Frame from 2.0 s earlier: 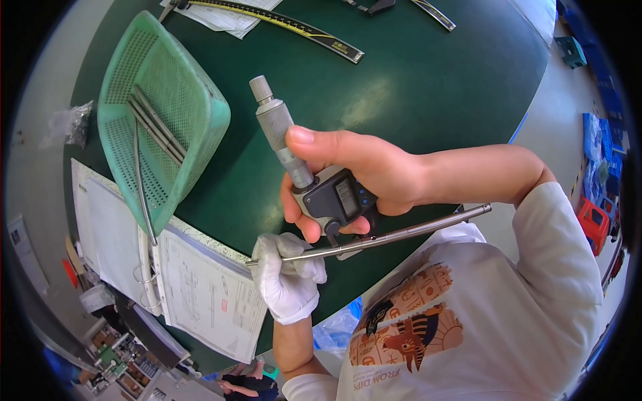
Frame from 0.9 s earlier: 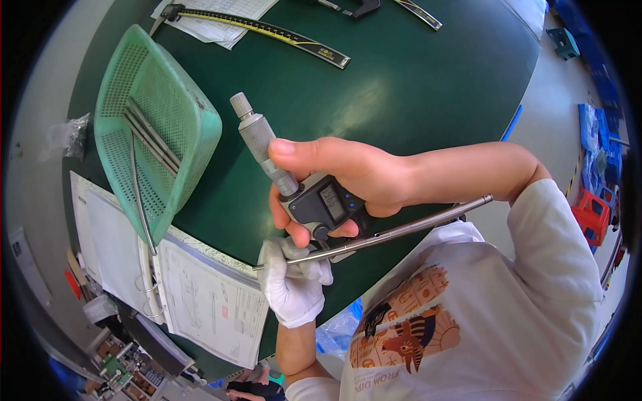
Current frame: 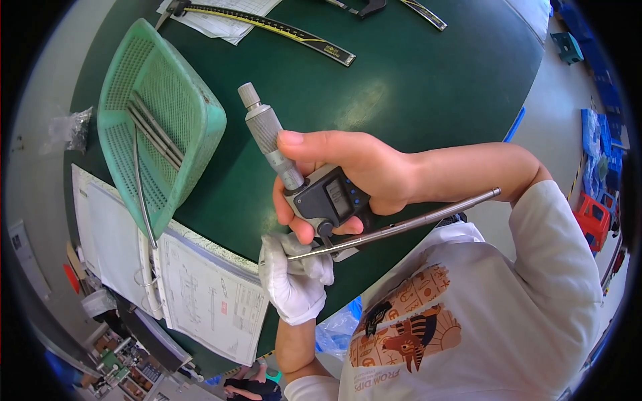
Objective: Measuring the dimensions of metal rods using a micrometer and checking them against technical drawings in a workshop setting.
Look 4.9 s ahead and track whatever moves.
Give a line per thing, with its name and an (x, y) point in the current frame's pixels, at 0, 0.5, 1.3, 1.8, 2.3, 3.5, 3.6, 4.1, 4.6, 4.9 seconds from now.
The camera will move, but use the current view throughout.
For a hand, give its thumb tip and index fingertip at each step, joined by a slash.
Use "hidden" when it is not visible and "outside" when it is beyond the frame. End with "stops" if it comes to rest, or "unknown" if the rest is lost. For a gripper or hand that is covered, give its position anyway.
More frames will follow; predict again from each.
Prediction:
digital micrometer: (310, 192) (308, 191) (313, 186) (368, 59) (387, 81) (362, 73) (362, 76) (362, 84) (317, 147) (308, 175)
machined steel rod: (391, 231) (391, 232) (388, 229) (244, 254) (214, 267) (210, 261) (208, 261) (229, 249) (313, 245) (343, 241)
left hand: (257, 244)/(291, 228) (256, 244)/(294, 229) (269, 241)/(308, 247) (199, 255)/(233, 265) (182, 266)/(220, 269) (184, 260)/(217, 261) (182, 259)/(214, 260) (193, 240)/(235, 229) (246, 235)/(279, 252) (266, 229)/(296, 249)
right hand: (282, 132)/(290, 224) (288, 123)/(286, 220) (288, 125)/(291, 216) (354, 16)/(336, 48) (393, 47)/(381, 42) (376, 64)/(362, 48) (373, 68)/(360, 51) (374, 79)/(357, 61) (306, 69)/(290, 159) (290, 109)/(285, 197)

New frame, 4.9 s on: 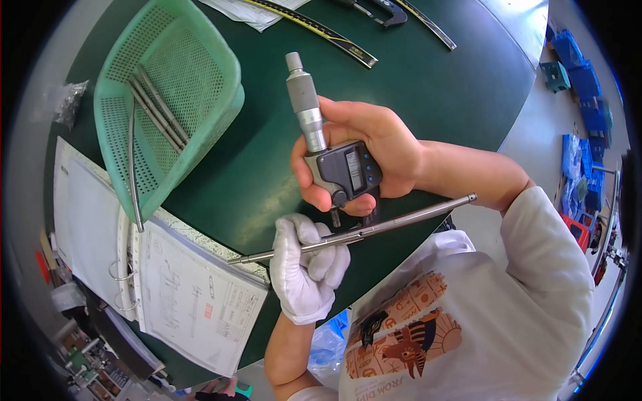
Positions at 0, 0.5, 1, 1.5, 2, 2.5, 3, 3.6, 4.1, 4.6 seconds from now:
digital micrometer: (331, 162) (326, 169) (327, 172) (327, 171) (325, 174) (319, 178) (326, 175) (324, 173) (327, 173) (330, 168)
machined steel rod: (356, 235) (361, 235) (360, 238) (364, 236) (365, 236) (360, 238) (358, 238) (354, 237) (343, 242) (341, 242)
left hand: (273, 220)/(307, 242) (273, 221)/(306, 244) (275, 222)/(304, 245) (279, 220)/(315, 228) (273, 223)/(305, 240) (266, 221)/(303, 233) (266, 224)/(301, 239) (270, 223)/(311, 233) (254, 232)/(292, 257) (255, 230)/(290, 254)
right hand: (319, 97)/(305, 183) (312, 107)/(300, 198) (310, 109)/(300, 203) (315, 106)/(302, 201) (310, 113)/(301, 205) (306, 116)/(296, 207) (310, 117)/(302, 208) (305, 116)/(301, 205) (314, 116)/(304, 204) (318, 110)/(306, 198)

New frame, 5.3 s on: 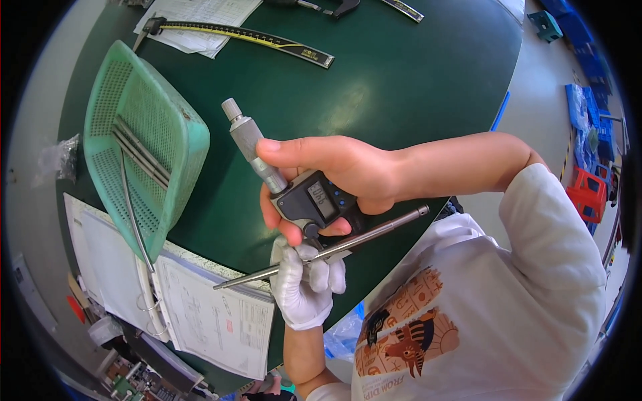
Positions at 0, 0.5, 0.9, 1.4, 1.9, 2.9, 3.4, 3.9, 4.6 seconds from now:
digital micrometer: (294, 194) (296, 193) (297, 197) (293, 194) (299, 189) (314, 136) (303, 161) (306, 157) (321, 103)
machined steel rod: (324, 255) (316, 257) (317, 259) (305, 267) (275, 275) (246, 281) (108, 217) (142, 141) (142, 141)
left hand: (273, 253)/(306, 248) (270, 254)/(297, 261) (272, 252)/(307, 240) (253, 264)/(282, 275) (227, 274)/(255, 288) (234, 288)/(256, 269) (120, 179)/(120, 192) (140, 122)/(141, 135) (61, 224)/(80, 209)
right hand: (263, 144)/(281, 228) (269, 133)/(280, 227) (263, 146)/(285, 229) (268, 141)/(279, 224) (277, 128)/(283, 221) (294, 76)/(285, 143) (282, 109)/(280, 181) (287, 110)/(283, 178) (292, 67)/(281, 105)

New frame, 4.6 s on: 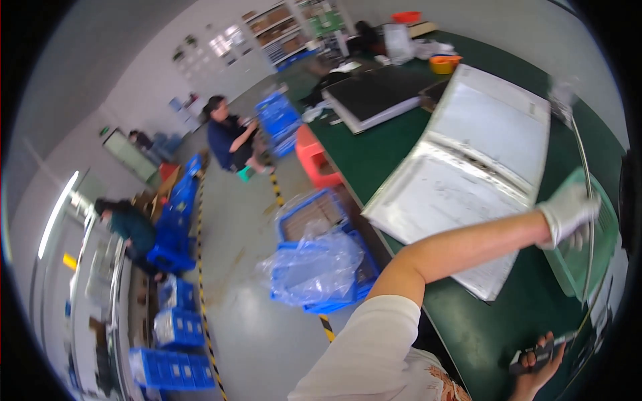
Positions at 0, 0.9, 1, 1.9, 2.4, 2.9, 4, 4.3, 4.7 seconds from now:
machined steel rod: (589, 206) (520, 339) (519, 343) (505, 356) (503, 358) (502, 359) (508, 350) (513, 336) (512, 333)
left hand: (598, 196)/(593, 213) (529, 326)/(522, 328) (529, 327)/(521, 329) (521, 328)/(512, 333) (521, 329)/(511, 333) (522, 324)/(510, 331) (527, 314)/(519, 325) (529, 302)/(520, 315) (531, 276)/(516, 320)
right hand: (563, 342)/(552, 333) (564, 347)/(543, 337) (563, 347)/(542, 337) (560, 350)/(537, 341) (563, 347)/(535, 340) (559, 345)/(534, 339) (559, 344)/(536, 337) (562, 349)/(539, 340) (562, 349)/(537, 344)

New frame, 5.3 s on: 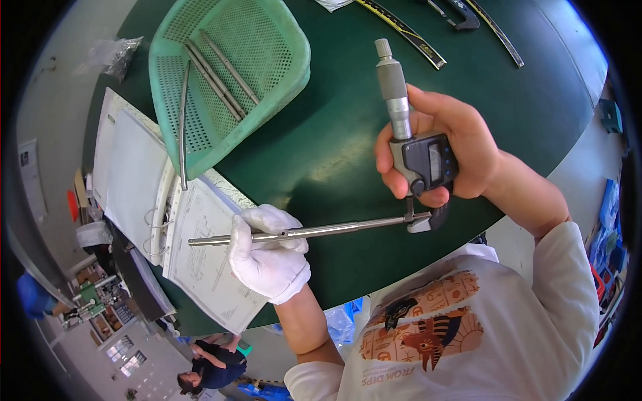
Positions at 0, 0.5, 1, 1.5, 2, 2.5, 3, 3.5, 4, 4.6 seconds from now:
digital micrometer: (415, 150) (406, 146) (402, 158) (399, 161) (397, 160) (400, 159) (397, 160) (404, 159) (433, 134) (420, 60)
machined steel rod: (313, 232) (382, 231) (412, 231) (414, 229) (415, 232) (423, 229) (425, 232) (434, 229) (414, 230) (381, 226)
left hand: (223, 224)/(271, 229) (287, 200)/(343, 221) (323, 195)/(357, 214) (326, 200)/(355, 217) (329, 202)/(354, 218) (299, 198)/(343, 226) (307, 200)/(346, 224) (317, 197)/(358, 223) (332, 187)/(411, 216) (346, 194)/(385, 212)
right hand: (410, 83)/(387, 169) (410, 83)/(376, 159) (404, 96)/(368, 178) (397, 100)/(366, 181) (391, 102)/(368, 183) (390, 99)/(374, 185) (394, 105)/(368, 182) (396, 102)/(376, 185) (430, 83)/(405, 146) (428, 8)/(402, 22)

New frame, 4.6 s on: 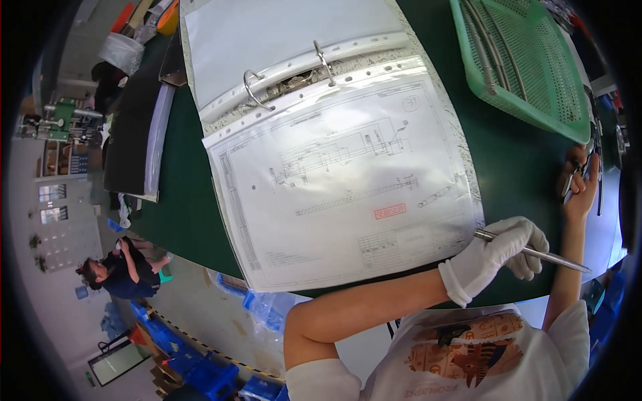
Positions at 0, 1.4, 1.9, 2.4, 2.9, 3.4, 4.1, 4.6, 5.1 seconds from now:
digital micrometer: (572, 172) (571, 171) (570, 172) (565, 168) (564, 170) (561, 167) stops
machined steel rod: (534, 252) (525, 255) (525, 261) (523, 261) (521, 261) (521, 260) (519, 259) (512, 256) (511, 253)
left hand: (527, 215)/(539, 244) (525, 236)/(533, 250) (522, 238)/(522, 264) (524, 237)/(523, 262) (520, 240)/(523, 262) (521, 242)/(520, 265) (520, 233)/(519, 265) (520, 218)/(512, 263) (517, 211)/(508, 265)
right hand: (593, 155)/(583, 150) (589, 150)/(577, 143) (589, 148)/(577, 141) (588, 149)/(575, 134) (588, 149)/(575, 134) (586, 148)/(575, 135) stops

